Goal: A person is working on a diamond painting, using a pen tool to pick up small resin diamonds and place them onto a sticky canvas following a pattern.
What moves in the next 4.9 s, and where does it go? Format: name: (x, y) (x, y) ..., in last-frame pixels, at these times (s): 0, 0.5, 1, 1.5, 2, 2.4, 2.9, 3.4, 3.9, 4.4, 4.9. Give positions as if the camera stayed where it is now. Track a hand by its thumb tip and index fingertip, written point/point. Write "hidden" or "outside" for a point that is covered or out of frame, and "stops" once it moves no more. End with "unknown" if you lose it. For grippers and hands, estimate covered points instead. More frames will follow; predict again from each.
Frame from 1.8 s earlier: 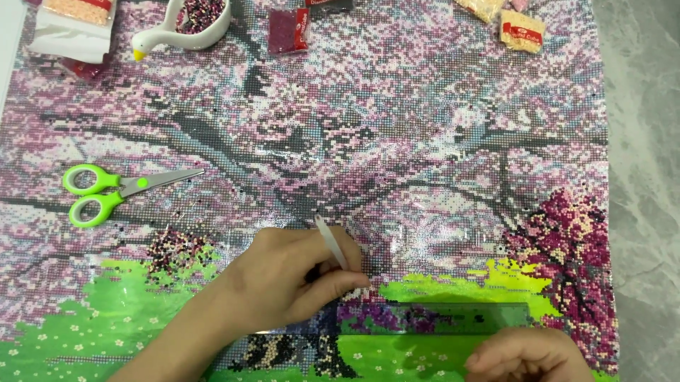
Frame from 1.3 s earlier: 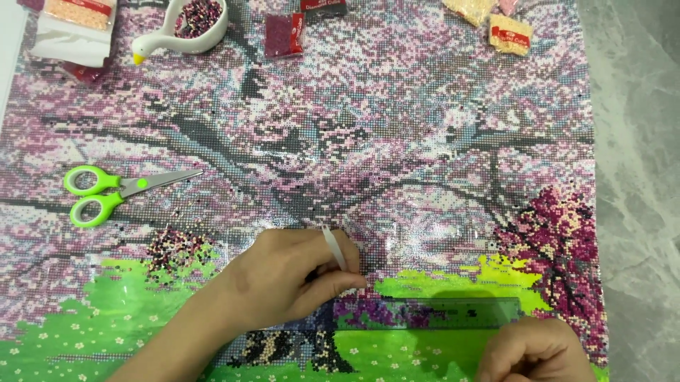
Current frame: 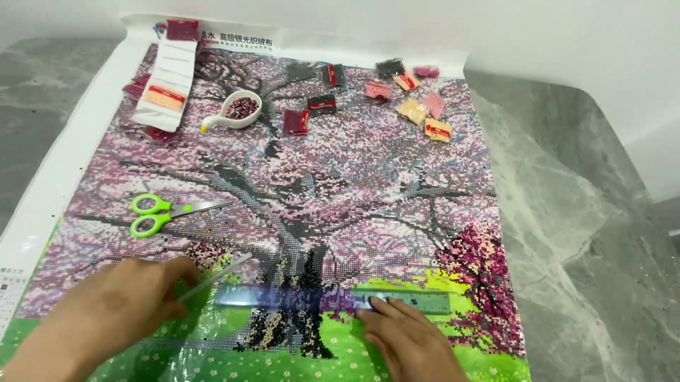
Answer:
translucent white diamond pen: (210, 280) (198, 276) (198, 276) (198, 276) (198, 276) (198, 276) (198, 276) (198, 276) (204, 269) (238, 329) (254, 367)
transparent blue ruler: (333, 299) (334, 291) (336, 288) (334, 282) (322, 286) (322, 288) (330, 288) (333, 305) stops
left hand: (185, 314)/(193, 291) (318, 310)/(324, 306) (321, 299)/(312, 305) (329, 305)/(325, 309) (242, 308)/(259, 306) (237, 312)/(255, 311) (282, 306)/(284, 316) (172, 293)/(162, 308) (156, 304)/(183, 292) (247, 366)/(253, 352) outside
right hand: (364, 341)/(358, 314) (365, 322)/(357, 304) (365, 319)/(357, 302) (361, 317)/(359, 293) (362, 314)/(357, 297) (335, 313)/(335, 302) (339, 307)/(341, 306) (333, 329)/(339, 321) (317, 343)/(312, 332) (322, 367)/(321, 342) outside/(331, 343)

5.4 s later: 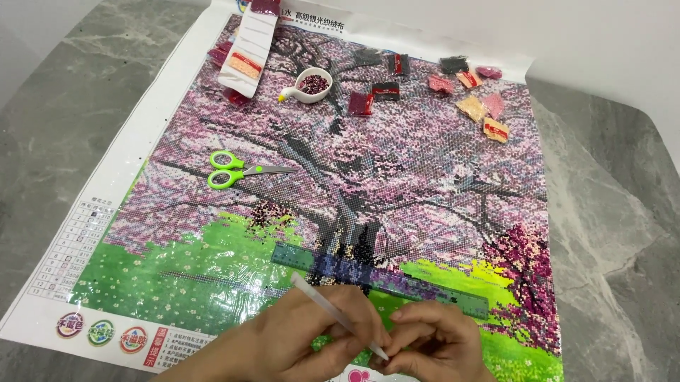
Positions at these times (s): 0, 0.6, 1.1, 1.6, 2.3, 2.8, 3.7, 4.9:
translucent white diamond pen: (340, 317) (246, 250) (257, 259) (241, 221) (244, 222) (239, 221) (307, 236) (381, 240)
left hand: (361, 340)/(369, 342) (277, 273)/(293, 270) (248, 269)/(251, 275) (247, 236)/(252, 237) (247, 237)/(256, 235) (246, 235)/(254, 229) (336, 268)/(341, 260) (389, 241)/(396, 239)
right hand: (390, 369)/(393, 314) (377, 343)/(387, 305) (345, 335)/(334, 324) (351, 333)/(336, 330) (345, 332)/(334, 327) (345, 333)/(333, 327) (361, 328)/(357, 321) (359, 314)/(364, 317)

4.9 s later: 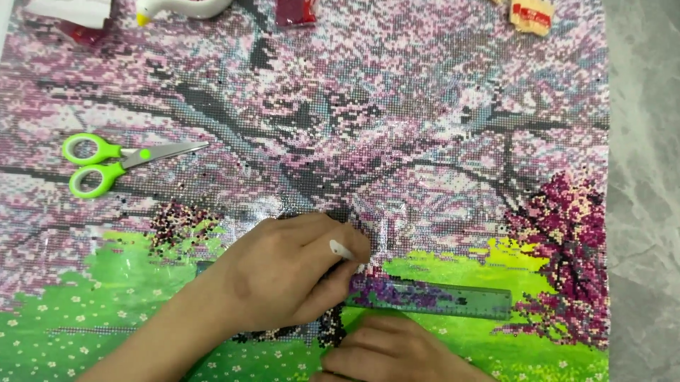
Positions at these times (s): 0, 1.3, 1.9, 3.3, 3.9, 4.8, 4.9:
translucent white diamond pen: (343, 251) (344, 240) (346, 230) (348, 230) (348, 228) (348, 232) (339, 227)
left hand: (350, 263)/(362, 258) (355, 259)/(362, 253) (355, 255)/(360, 249) (353, 260)/(346, 254) (351, 259)/(349, 252) (350, 253)/(352, 251) (345, 256)/(353, 249)
right hand: (314, 381)/(325, 375) outside/(316, 381) (346, 321)/(335, 318) (342, 308)/(340, 296) (345, 309)/(340, 298) (344, 328)/(337, 308) (342, 337)/(341, 328)

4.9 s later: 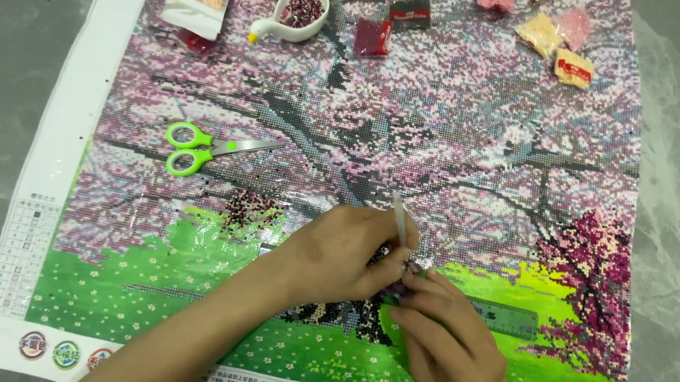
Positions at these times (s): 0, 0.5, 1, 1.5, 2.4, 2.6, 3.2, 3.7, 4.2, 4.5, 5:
translucent white diamond pen: (401, 225) (419, 265) (428, 264) (429, 265) (411, 237) (412, 256) (165, 284) (205, 226) stops
left hand: (404, 250)/(410, 246) (421, 306)/(432, 303) (411, 314)/(418, 304) (405, 321)/(415, 310) (396, 290)/(411, 284) (409, 308)/(419, 303) (196, 303)/(204, 288) (220, 246)/(227, 242) (221, 244)/(224, 232) stops
right hand: (395, 319)/(391, 313) (409, 332)/(438, 343) (409, 338)/(440, 355) (405, 333)/(433, 349) (376, 340)/(381, 345) (379, 346)/(381, 351) outside/(347, 376) (358, 370)/(351, 352) (360, 357)/(353, 344) (359, 357)/(352, 343) (361, 350)/(350, 334)

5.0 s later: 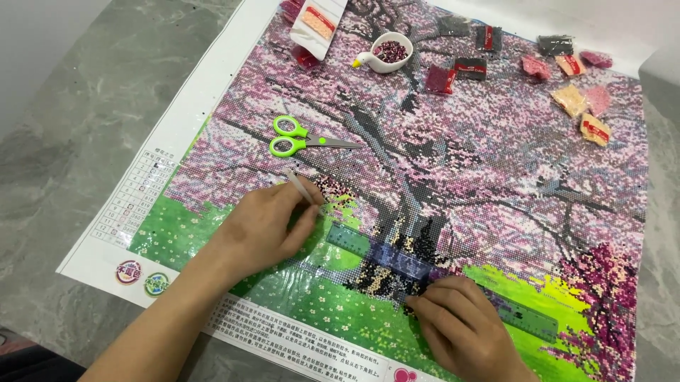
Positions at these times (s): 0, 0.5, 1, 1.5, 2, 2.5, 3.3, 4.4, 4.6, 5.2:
translucent white diamond pen: (306, 194) (307, 200) (506, 309) outside outside outside outside (482, 266) (502, 265) (491, 260)
left hand: (314, 211)/(318, 204) (332, 221)/(342, 224) outside/(610, 380) unknown
right hand: (416, 316)/(410, 301) (416, 313)/(421, 301) (526, 367)/(592, 344) outside outside outside outside/(677, 379) (567, 369)/(556, 339) (578, 373)/(561, 340) (554, 358)/(558, 344)

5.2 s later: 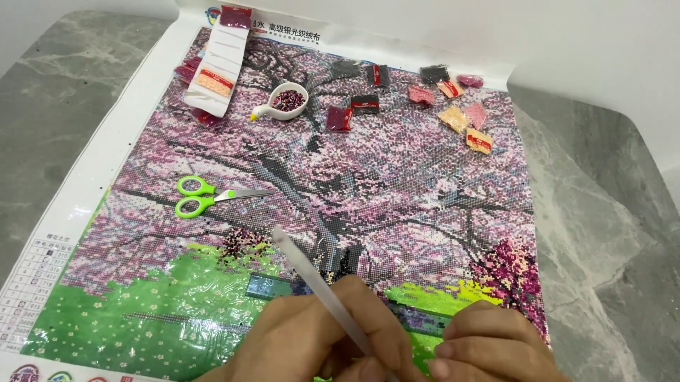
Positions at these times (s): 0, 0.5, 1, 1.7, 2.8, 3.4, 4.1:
translucent white diamond pen: (335, 307) (343, 312) (352, 315) (356, 323) (350, 332) (345, 366) outside
left hand: (403, 354)/(394, 369) (435, 379)/(420, 376) (414, 377)/(406, 370) outside/(410, 370) outside/(407, 381) outside outside
right hand: (432, 375)/(430, 361) (445, 369)/(451, 342) (444, 377)/(452, 347) (429, 363)/(445, 352) (421, 356)/(447, 360) (451, 379)/(446, 367) (434, 378)/(412, 346)

